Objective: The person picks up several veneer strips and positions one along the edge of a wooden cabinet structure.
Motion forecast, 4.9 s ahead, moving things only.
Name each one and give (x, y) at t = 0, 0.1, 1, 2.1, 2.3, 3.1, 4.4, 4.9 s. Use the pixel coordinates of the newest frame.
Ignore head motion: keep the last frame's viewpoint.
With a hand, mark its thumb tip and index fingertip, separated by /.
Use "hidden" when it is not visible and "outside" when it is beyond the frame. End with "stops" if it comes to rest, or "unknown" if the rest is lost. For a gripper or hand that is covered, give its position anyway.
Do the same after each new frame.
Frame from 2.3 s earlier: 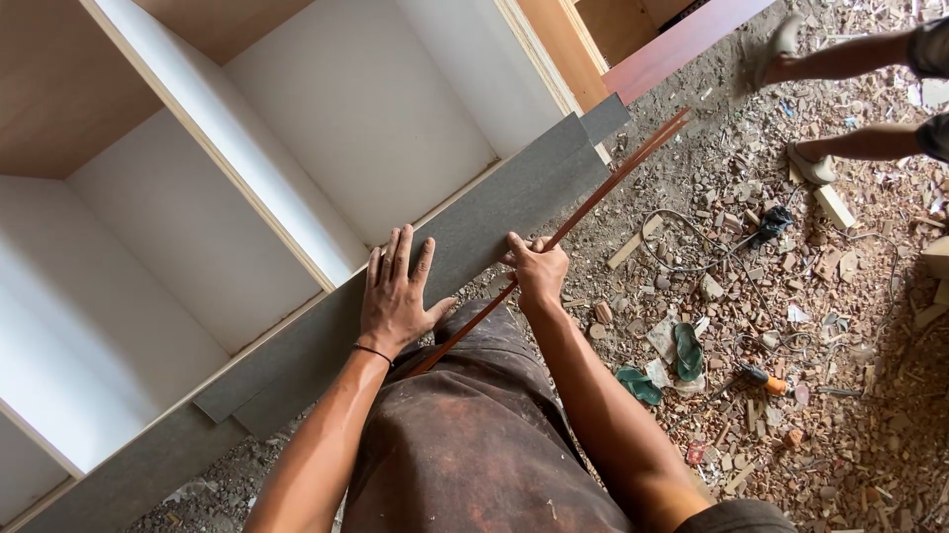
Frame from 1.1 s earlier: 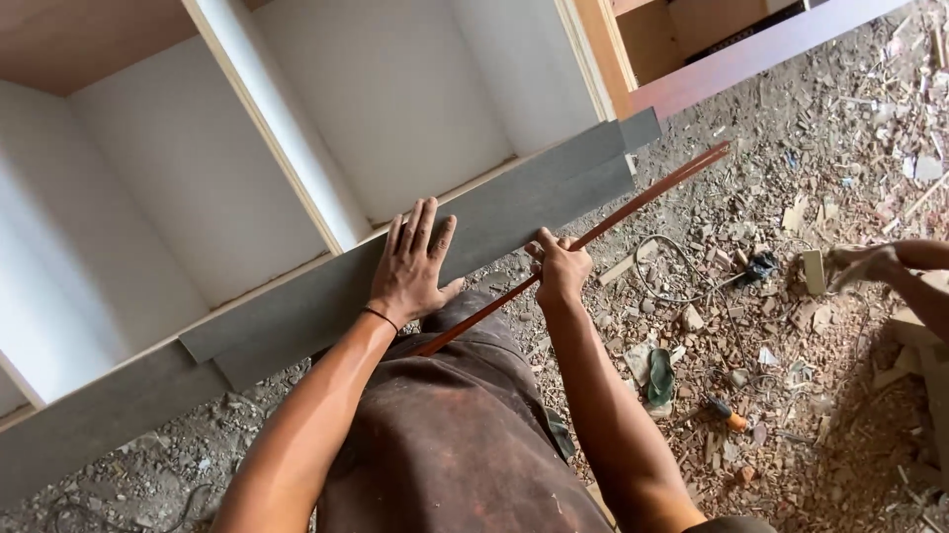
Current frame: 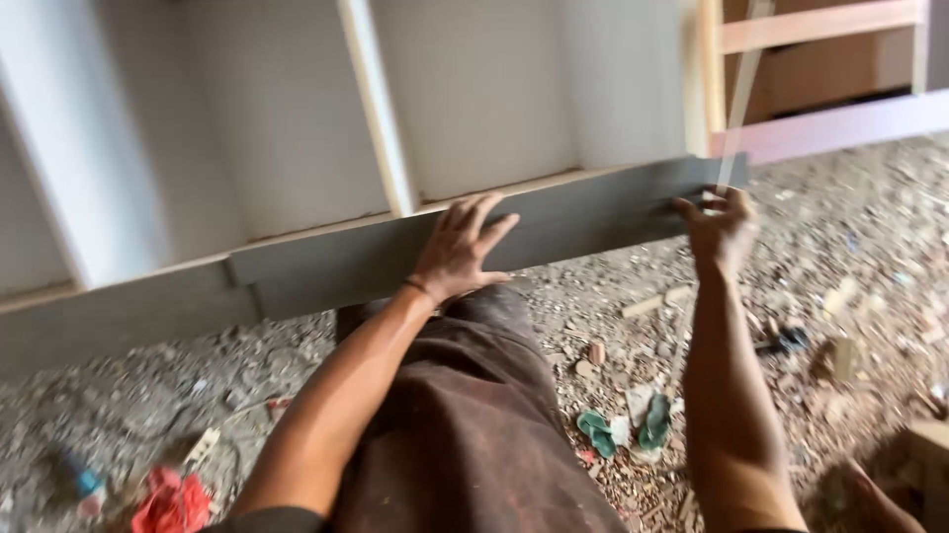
bunch of thin veneer strips: (724, 181) (721, 189) (735, 191) (726, 175) (734, 168) (731, 226) (714, 205) (711, 199)
short broad grey veneer strip: (549, 225) (543, 239) (532, 238) (519, 215) (520, 211) (537, 231) (529, 207) (537, 206)
short narrow grey veneer strip: (474, 230) (462, 227) (461, 222) (467, 221) (462, 219) (484, 226) (471, 265) (474, 266)
left hand: (509, 285)/(513, 215) (508, 283)/(513, 213) (496, 257)/(492, 236) (477, 214)/(466, 209) (469, 207)/(460, 199) (502, 204)/(503, 186) (521, 259)/(529, 199) (524, 280)/(539, 224)
right hand: (678, 206)/(708, 193) (679, 208)/(710, 194) (713, 183)/(713, 178) (690, 192)/(713, 194) (695, 188)/(707, 192) (703, 221)/(717, 210) (688, 212)/(700, 206) (690, 213)/(699, 209)

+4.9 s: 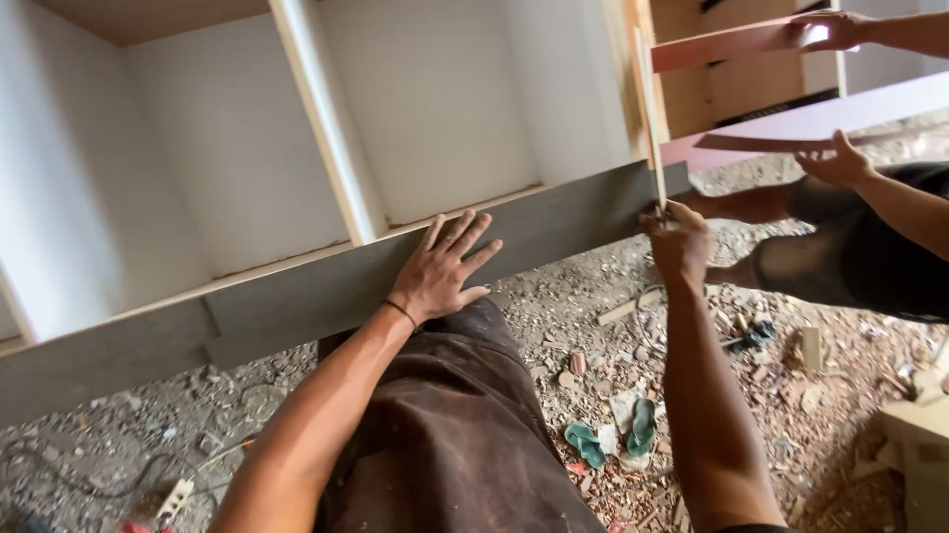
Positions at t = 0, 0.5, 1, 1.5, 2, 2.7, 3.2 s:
bunch of thin veneer strips: (661, 207) (657, 212) (698, 201) (732, 166) (721, 136) (716, 127) (717, 119)
long flexible grey veneer strip: hidden hidden hidden hidden hidden (97, 394) (320, 320)
left hand: (489, 298)/(500, 242) (487, 297)/(502, 251) (484, 297)/(501, 252) (483, 295)/(498, 248) (487, 293)/(500, 246) (463, 287)/(446, 237) (323, 322)/(279, 287)
right hand: (643, 222)/(652, 217) (639, 215)/(651, 203) (669, 195)/(687, 194) (695, 155)/(704, 157) (677, 147)/(691, 146) (679, 127)/(689, 131) (685, 124)/(707, 127)

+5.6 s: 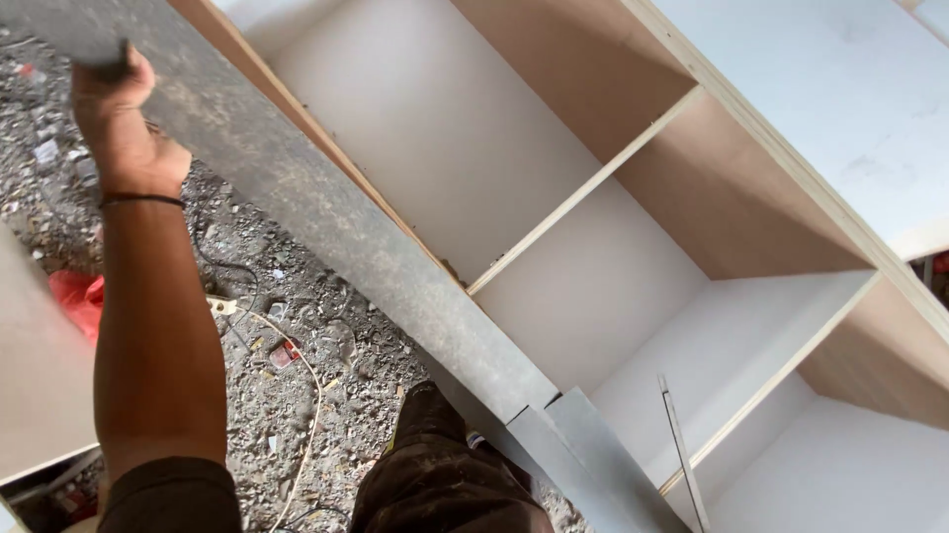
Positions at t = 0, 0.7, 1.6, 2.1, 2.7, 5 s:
bunch of thin veneer strips: hidden outside (697, 532) outside (657, 529) (608, 522)
long flexible grey veneer strip: (467, 407) (467, 407) (524, 490) (527, 496) (481, 532) (705, 188)
wide long grey veneer sheet: (304, 200) (359, 207) (419, 279) stops
short broad grey veneer strip: hidden outside (675, 530) outside (662, 525) (666, 531)
short narrow grey veneer strip: hidden outside outside outside (621, 530) outside
left hand: (142, 63)/(105, 29) (299, 162)/(277, 159) (440, 424)/(438, 417) (425, 413)/(424, 403) (330, 424)/(337, 415) unknown

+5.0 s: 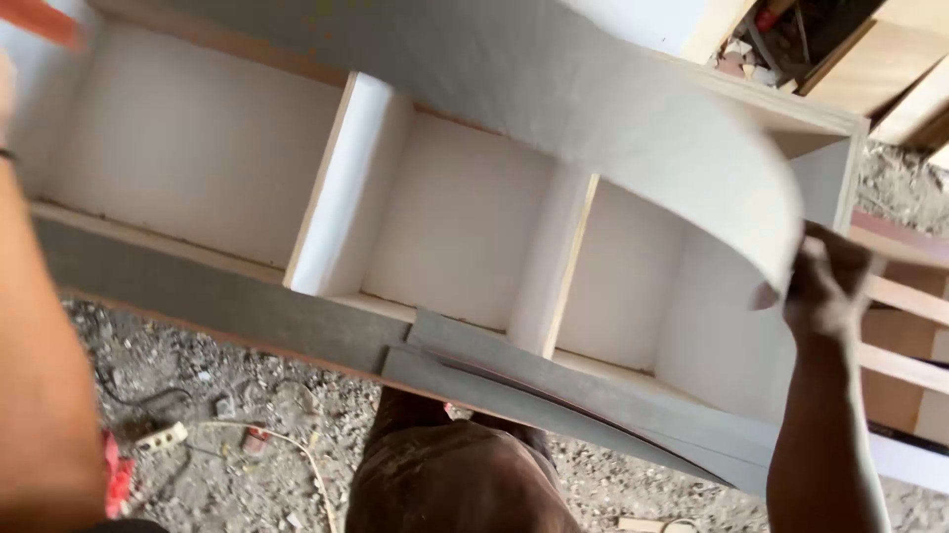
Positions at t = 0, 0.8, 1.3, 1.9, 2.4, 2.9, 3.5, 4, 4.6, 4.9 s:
bunch of thin veneer strips: (571, 410) (571, 410) (571, 410) (552, 387) (435, 355) (277, 301) (317, 295) (330, 295) (339, 303) (329, 307)
long flexible grey veneer strip: (474, 74) (440, 196) (455, 162) stops
short broad grey veneer strip: (593, 388) (593, 388) (593, 388) (593, 388) (593, 388) (593, 388) (573, 389) (580, 392) (586, 401) (595, 396)
short narrow grey veneer strip: (564, 422) (564, 422) (564, 422) (564, 422) (564, 422) (564, 422) (560, 414) (562, 418) (571, 425) (589, 424)
right hand: (805, 237)/(782, 247) (699, 399)/(711, 393) (736, 490)/(768, 467) (723, 469)/(722, 468) (699, 460)/(696, 453) (705, 457)/(722, 441) (637, 451)/(662, 390) (649, 456)/(675, 401) (653, 462)/(679, 413) (661, 467)/(680, 421)

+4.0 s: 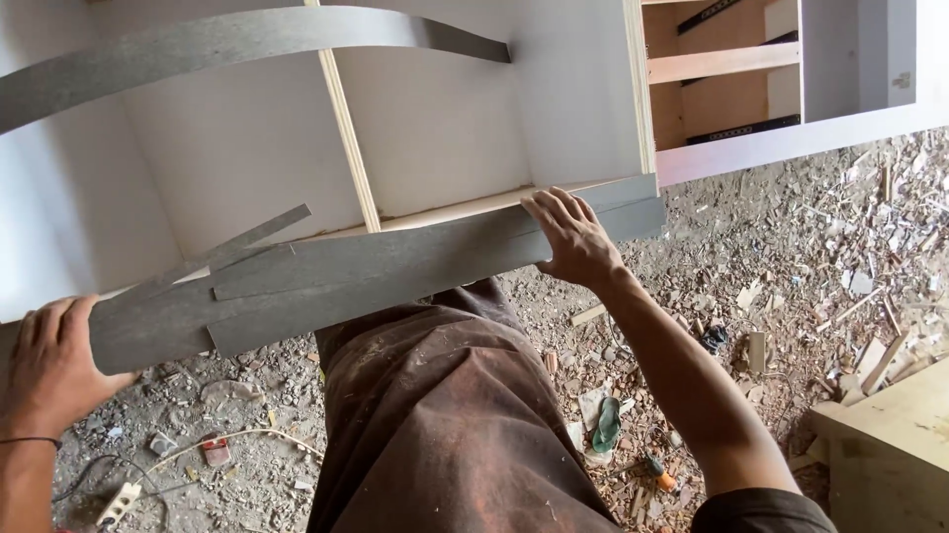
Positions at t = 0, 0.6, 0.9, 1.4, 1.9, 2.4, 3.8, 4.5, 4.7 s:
bunch of thin veneer strips: (126, 293) (128, 297) (109, 308) (80, 303) outside (69, 285) (267, 170) stops
short broad grey veneer strip: (437, 241) (445, 247) (456, 237) (471, 237) (475, 236) (468, 238) (470, 245) (485, 250) (494, 251)
short narrow grey veneer strip: (437, 277) (449, 277) (465, 267) (482, 273) (481, 268) (471, 270) (502, 261) stops
left hand: (129, 374)/(87, 300) (162, 380)/(101, 294) (148, 331)/(109, 294) (93, 299)/(80, 291) (5, 292)/(8, 289) (114, 237)/(126, 227) (389, 318)/(367, 261) (380, 313)/(361, 266) (382, 310)/(364, 263)
right hand: (534, 263)/(531, 198) (537, 267)/(538, 208) (548, 267)/(546, 215) (568, 267)/(556, 215) (566, 262)/(555, 217) (563, 264)/(552, 220) (589, 255)/(592, 212) (673, 213)/(684, 194) (679, 202)/(690, 192)

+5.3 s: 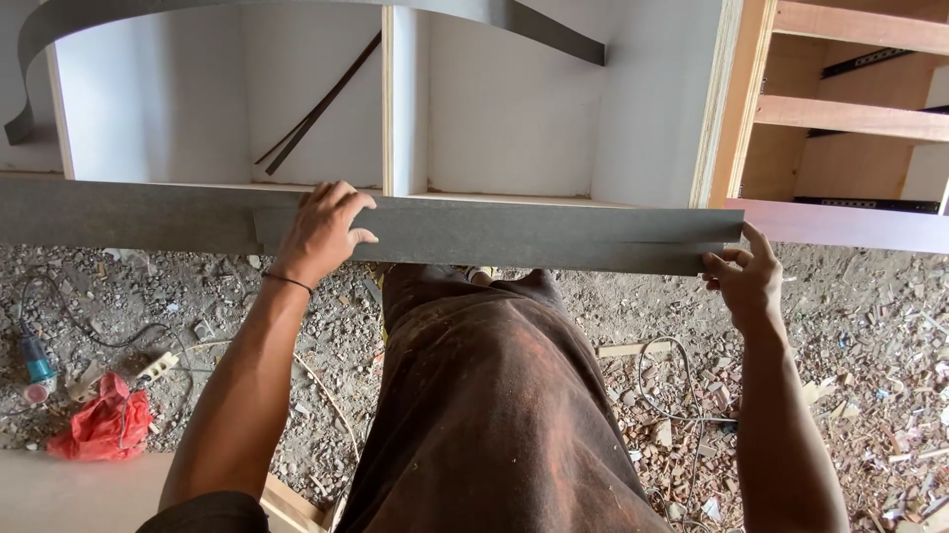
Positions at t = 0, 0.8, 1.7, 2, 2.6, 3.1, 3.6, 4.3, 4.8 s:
short broad grey veneer strip: (497, 225) (482, 218) (475, 218) (493, 226) (485, 234) (488, 227) (475, 221) (466, 228) (478, 230)
short narrow grey veneer strip: (497, 256) (497, 256) (497, 256) (492, 253) (441, 286) (440, 283) (473, 277) (443, 276) (451, 277)
left hand: (375, 237)/(368, 205) (368, 217)/(350, 184) (371, 234)/(360, 194) (362, 215)/(347, 197) (349, 264)/(344, 259) (371, 266)/(364, 263) (366, 255)/(361, 253) (381, 260)/(374, 258) (389, 263)/(383, 261)
right hand: (708, 258)/(739, 223) (707, 244)/(715, 233) (716, 248)/(723, 227) (723, 238)/(725, 225) (721, 226)/(728, 212) (725, 224)/(731, 212) (718, 221)/(726, 207) (691, 259)/(696, 258) (703, 257)/(699, 259)

